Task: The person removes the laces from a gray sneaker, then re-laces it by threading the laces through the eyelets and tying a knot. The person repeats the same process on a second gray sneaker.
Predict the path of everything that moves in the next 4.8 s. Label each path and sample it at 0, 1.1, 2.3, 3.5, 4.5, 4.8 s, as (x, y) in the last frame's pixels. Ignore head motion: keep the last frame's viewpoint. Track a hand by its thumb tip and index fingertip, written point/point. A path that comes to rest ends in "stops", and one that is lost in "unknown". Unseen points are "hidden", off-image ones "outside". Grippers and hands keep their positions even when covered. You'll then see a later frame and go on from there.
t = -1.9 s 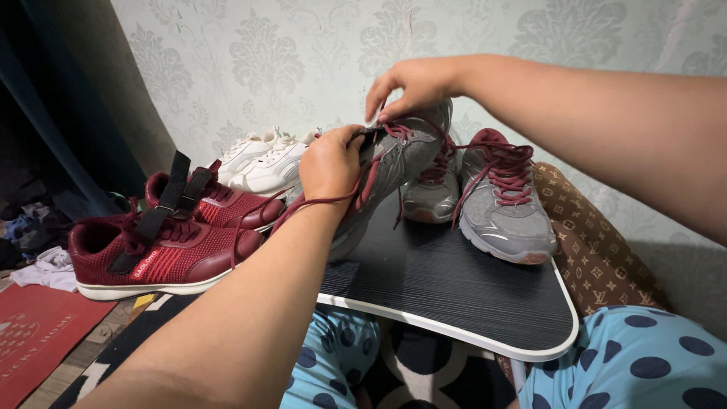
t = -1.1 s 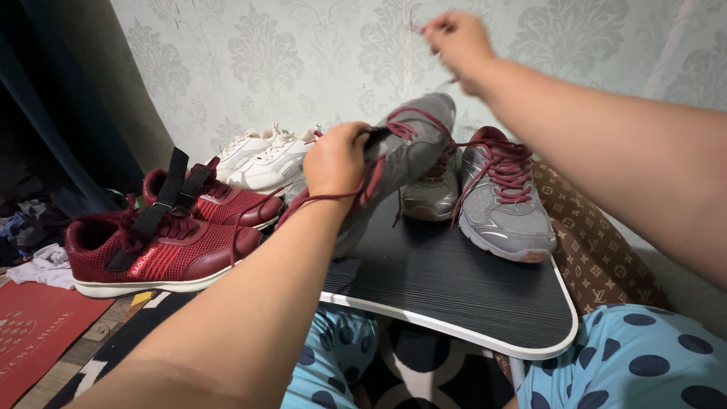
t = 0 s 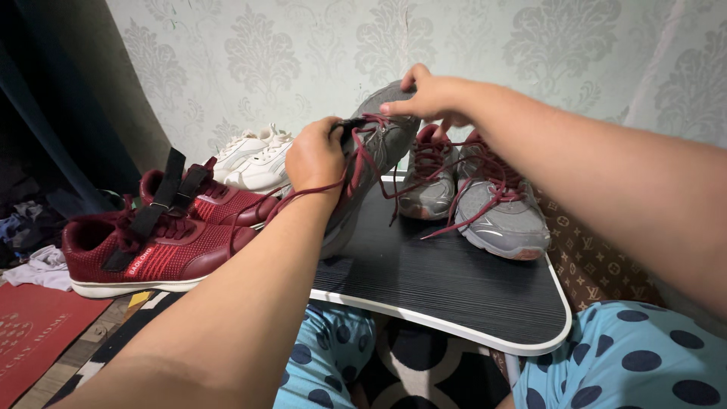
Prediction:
gray sneaker with maroon lining: (366, 162) (363, 131) (345, 158) (351, 157) (344, 156) (350, 160)
maroon shoelace: (369, 131) (369, 151) (344, 135) (352, 142) (324, 104) (333, 130)
left hand: (338, 127)/(338, 121) (367, 93)/(370, 76) (318, 88)/(318, 71) (334, 112)/(348, 106) (250, 91)/(255, 47) (336, 118)/(349, 106)
right hand: (391, 113)/(406, 91) (377, 69)/(378, 33) (356, 117)/(347, 105) (361, 118)/(364, 100) (365, 116)/(371, 101) (364, 119)/(369, 104)

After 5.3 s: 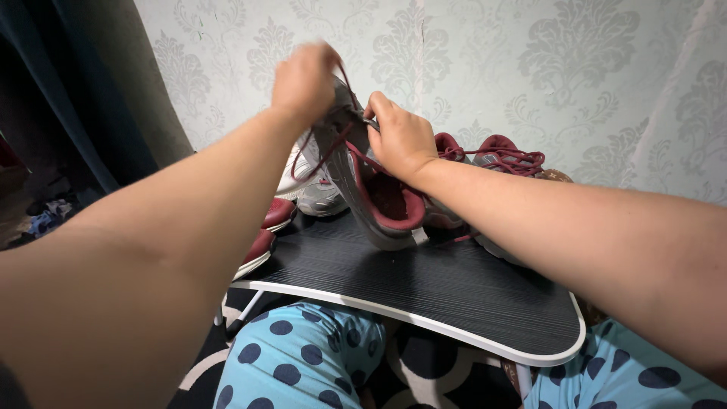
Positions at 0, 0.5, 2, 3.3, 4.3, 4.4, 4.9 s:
maroon shoelace: (343, 132) (336, 117) (355, 125) (351, 132) (335, 104) (349, 115) (340, 104)
left hand: (324, 67)/(332, 64) (255, 73)/(244, 38) (330, 102)/(296, 76) (334, 93)/(338, 70) (301, 87)/(290, 47) (331, 95)/(342, 66) (297, 68)/(298, 70)
right hand: (368, 127)/(371, 112) (365, 128)/(368, 114) (383, 125)/(389, 111) (383, 123)/(388, 110) (385, 123)/(390, 109) (384, 123)/(389, 109) (390, 124)/(396, 110)

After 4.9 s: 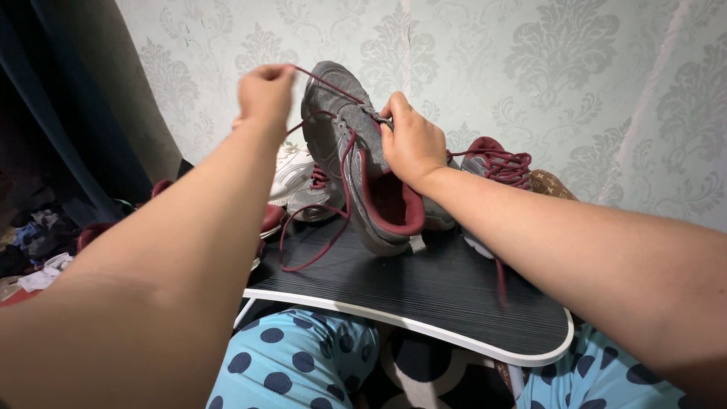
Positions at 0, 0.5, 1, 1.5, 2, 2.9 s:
gray sneaker with maroon lining: (358, 160) (359, 162) (366, 160) (359, 161) (378, 162) (376, 167)
maroon shoelace: (335, 108) (331, 111) (351, 137) (325, 107) (341, 184) (371, 110)
left hand: (292, 72)/(292, 74) (256, 99)/(238, 58) (343, 89)/(348, 83) (265, 90)/(256, 83) (384, 114)/(377, 123) (394, 130)/(389, 133)
right hand: (384, 127)/(390, 113) (387, 126)/(393, 112) (385, 127)/(390, 113) (382, 129)/(388, 114) (376, 138)/(399, 122) (386, 106)/(390, 112)

